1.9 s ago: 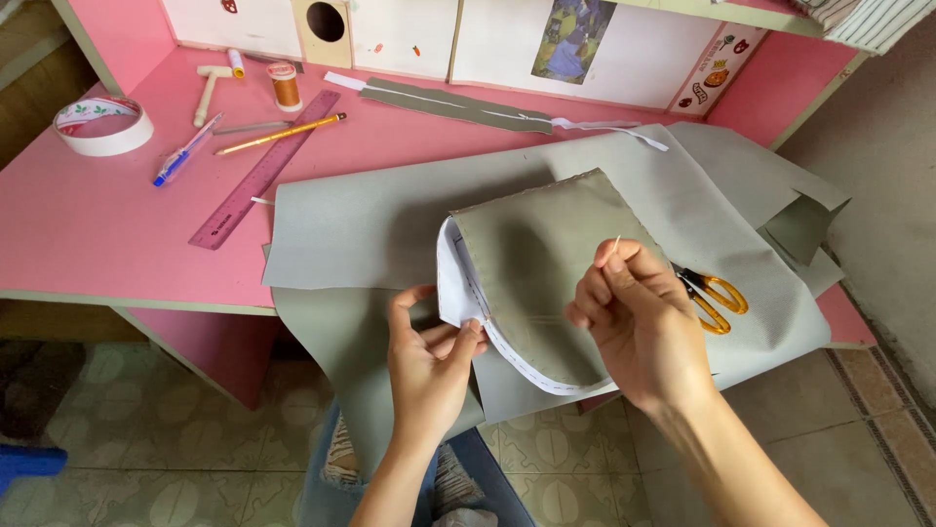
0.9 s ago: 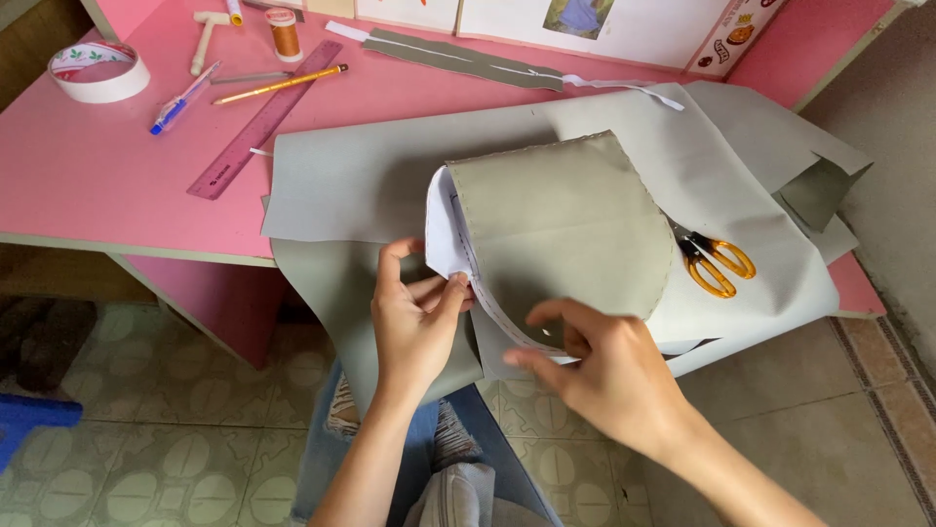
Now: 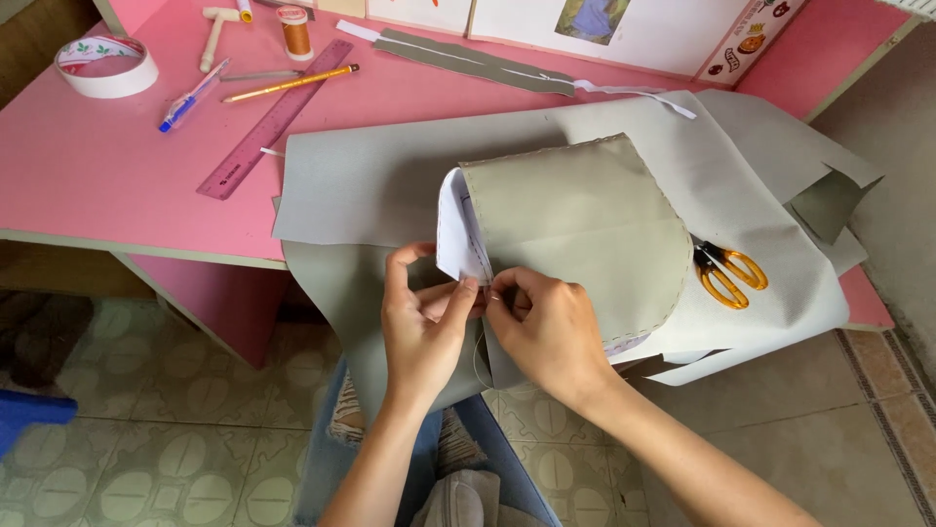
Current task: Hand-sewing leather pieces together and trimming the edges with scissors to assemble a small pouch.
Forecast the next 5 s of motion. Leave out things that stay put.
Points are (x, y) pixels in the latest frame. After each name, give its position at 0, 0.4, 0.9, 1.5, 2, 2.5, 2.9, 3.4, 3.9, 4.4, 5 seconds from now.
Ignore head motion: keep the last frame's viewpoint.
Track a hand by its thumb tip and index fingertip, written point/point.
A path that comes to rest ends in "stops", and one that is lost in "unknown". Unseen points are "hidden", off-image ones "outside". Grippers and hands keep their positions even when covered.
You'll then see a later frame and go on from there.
olive leather pouch with white lining: (565, 243) (598, 273) (584, 281) (590, 275) (630, 235) (639, 245) stops
orange-handled scissors: (708, 259) (708, 259) (708, 259) (708, 259) (708, 259) (708, 259) (708, 259) (743, 268) (739, 266) (619, 295) (600, 299)
sewing needle with thread: (488, 293) (489, 282) (490, 268) (491, 251) (548, 236) (606, 221) (653, 209) (576, 227) hidden hidden hidden
left hand: (472, 283)/(440, 248) (464, 282)/(433, 251) (471, 284)/(431, 260) (485, 288)/(453, 271) (516, 241)/(493, 192) (515, 223)/(514, 224) (515, 232)/(512, 234) (475, 207)/(481, 208) (514, 251)/(463, 242) (428, 173)/(437, 243) (412, 147)/(426, 216)
right hand: (497, 300)/(494, 298) (499, 318)/(489, 319) (505, 266)/(512, 273) (500, 255)/(498, 255) (521, 226)/(521, 225) (663, 198)/(656, 171) (668, 228)/(695, 192) (739, 284)/(732, 255) (756, 298)/(748, 272) (653, 330)/(631, 281) (629, 325)/(610, 283)

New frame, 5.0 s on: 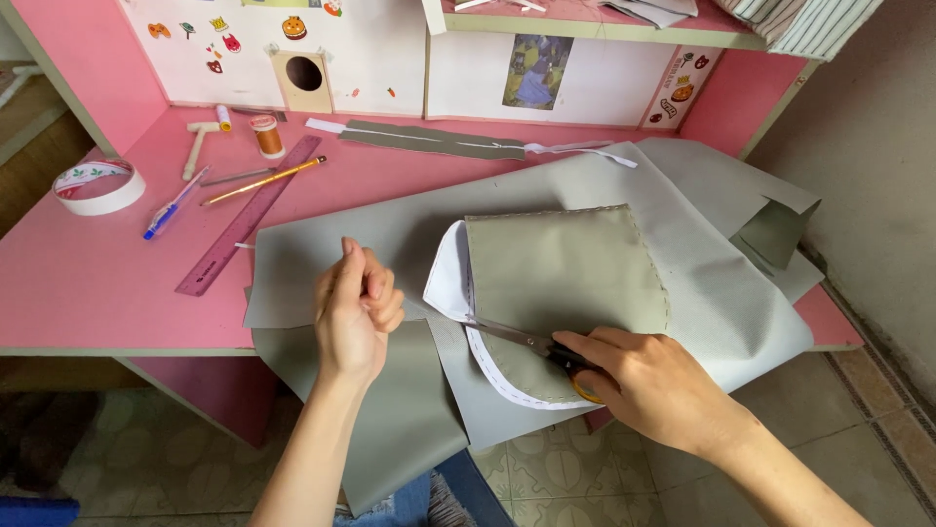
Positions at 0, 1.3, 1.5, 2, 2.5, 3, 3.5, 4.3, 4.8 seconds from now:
orange-handled scissors: (553, 353) (530, 357) (518, 347) (511, 354) (505, 345) (480, 349) (460, 348) stops
left hand: (349, 240)/(370, 298) (400, 181)/(409, 248) (409, 174)/(415, 245) (423, 174)/(433, 243) (401, 168)/(413, 238) (409, 176)/(419, 246) (375, 179)/(387, 251) (346, 172)/(363, 246) (343, 167)/(363, 241)
right hand: (581, 376)/(560, 336) (555, 389)/(539, 339) (539, 382)/(525, 331) (534, 380)/(510, 342) (520, 378)/(510, 330) (493, 380)/(482, 333) (474, 374)/(460, 331) stops

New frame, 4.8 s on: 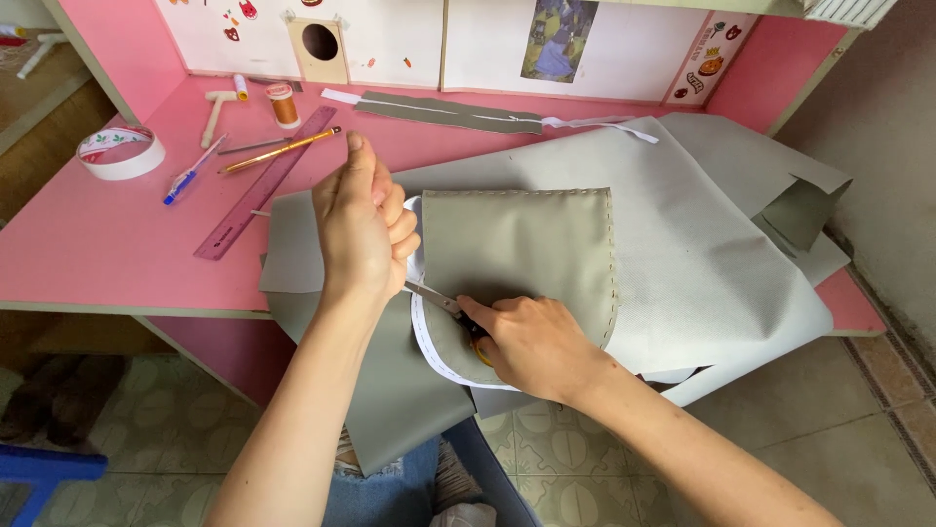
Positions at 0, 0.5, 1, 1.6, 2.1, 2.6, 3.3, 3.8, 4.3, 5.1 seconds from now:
olive leather pouch with white lining: (510, 281) (510, 281) (510, 281) (532, 232) (559, 170) (559, 173) (542, 146) (554, 194) (548, 261) (552, 232)
orange-handled scissors: (467, 321) (597, 198) (657, 237) (673, 145) stops
sewing needle with thread: hidden (325, 156) hidden hidden hidden hidden hidden hidden hidden (383, 178)
left hand: (354, 128)/(373, 205) (330, 83)/(326, 153) (350, 132)/(320, 104) (426, 176)/(451, 162) (450, 150)/(455, 177) (354, 175)/(329, 164) (318, 31)/(372, 80) (341, 143)/(336, 157) (417, 177)/(427, 154) (450, 209)/(458, 162)
right hand: (487, 342)/(464, 306) (606, 247)/(601, 200) (672, 268)/(661, 231) (597, 240)/(594, 170) (638, 86)/(611, 106) (598, 78)/(633, 100) (579, 90)/(583, 103) (622, 134)/(601, 128) (653, 268)/(661, 199) (640, 233)/(656, 197)

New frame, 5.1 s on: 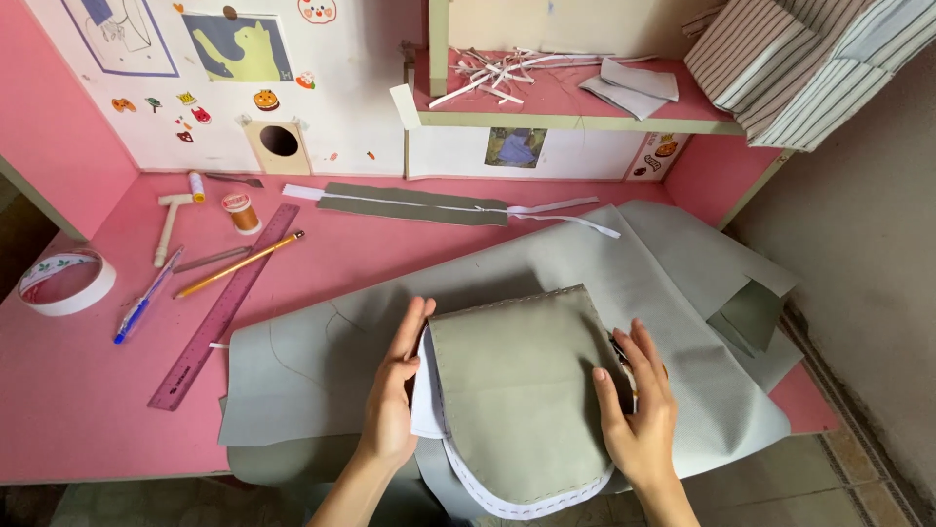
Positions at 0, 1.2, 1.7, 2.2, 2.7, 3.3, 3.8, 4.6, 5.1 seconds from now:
olive leather pouch with white lining: (515, 398) (537, 368) (542, 345) (499, 327) (468, 327) (487, 323) (557, 325) (582, 358) (586, 356)
left hand: (413, 363)/(420, 302) (483, 415)/(468, 376) (516, 367)/(522, 330) (353, 317)/(396, 293) (388, 349)/(371, 276) (456, 396)/(430, 301) (491, 403)/(497, 341) (554, 400)/(558, 395) (584, 417)/(574, 411)
right hand: (602, 373)/(616, 334) (573, 360)/(628, 304) (549, 368)/(555, 301) (545, 396)/(552, 358) (519, 357)/(563, 277) (535, 390)/(515, 308) (663, 336)/(598, 318) (601, 433)/(598, 411) (597, 445)/(605, 424)

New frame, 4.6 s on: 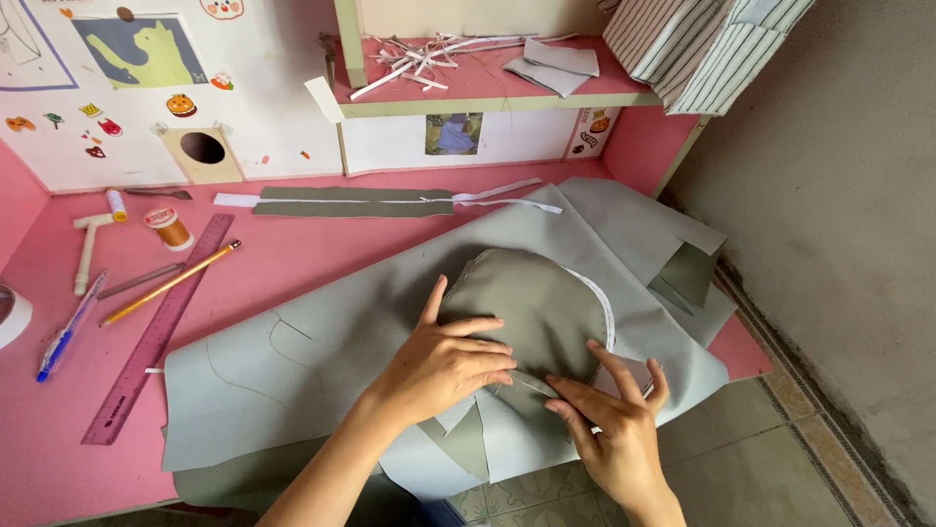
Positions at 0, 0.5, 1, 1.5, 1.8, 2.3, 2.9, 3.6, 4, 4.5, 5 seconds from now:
olive leather pouch with white lining: (529, 334) (532, 331) (529, 339) (537, 344) (529, 340) (528, 338) (507, 339) (511, 332) (502, 310) (515, 333) (508, 340)
left hand: (506, 377)/(510, 373) (535, 390)/(525, 386) (485, 380)/(487, 368) (503, 395)/(498, 382) (470, 384)/(469, 372) (456, 386)/(461, 369) (434, 355)/(434, 353) (498, 364)/(484, 366) (451, 324)/(445, 325) (360, 292)/(379, 267) (435, 349)/(408, 309)
right hand: (553, 403)/(549, 383) (550, 415)/(556, 394) (561, 415)/(567, 397) (514, 396)/(515, 391) (489, 394)/(487, 377) (487, 391)/(487, 379) (537, 410)/(547, 366) (571, 388)/(568, 380) (585, 399)/(618, 350) (586, 359)/(573, 342) (583, 382)/(568, 363)

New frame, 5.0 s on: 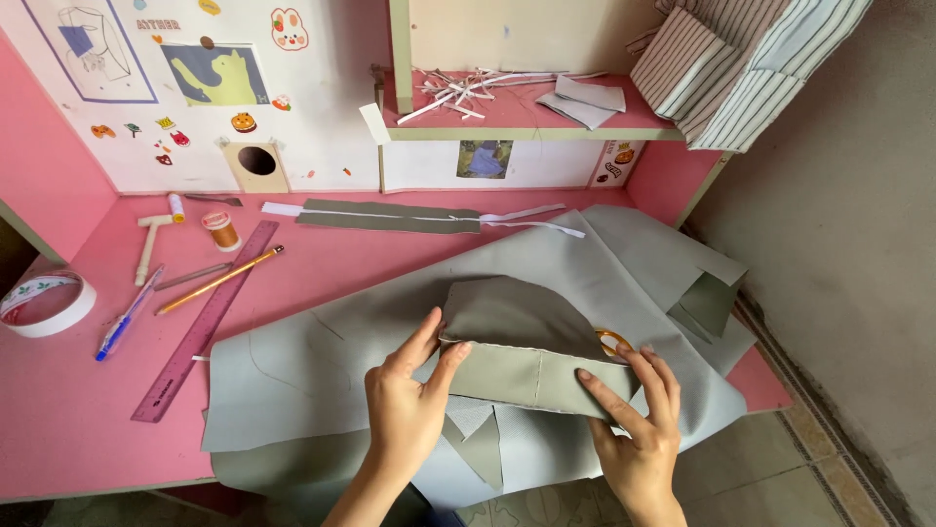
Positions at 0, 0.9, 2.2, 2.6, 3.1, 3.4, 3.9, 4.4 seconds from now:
olive leather pouch with white lining: (529, 348) (533, 317) (504, 306) (510, 313) (507, 322) (505, 324) (497, 324) (505, 321)
left hand: (462, 351)/(439, 313) (510, 344)/(521, 346) (495, 311)/(489, 329) (525, 310)/(535, 339) (478, 303)/(481, 323) (509, 321)/(509, 334) (456, 328)/(448, 328) (449, 325)/(439, 354)
right hand: (599, 396)/(586, 375) (582, 370)/(580, 361) (578, 350)/(575, 330) (583, 339)/(578, 337) (562, 319)/(563, 323) (532, 327)/(521, 324) (526, 324)/(524, 321) (525, 339)/(485, 331)

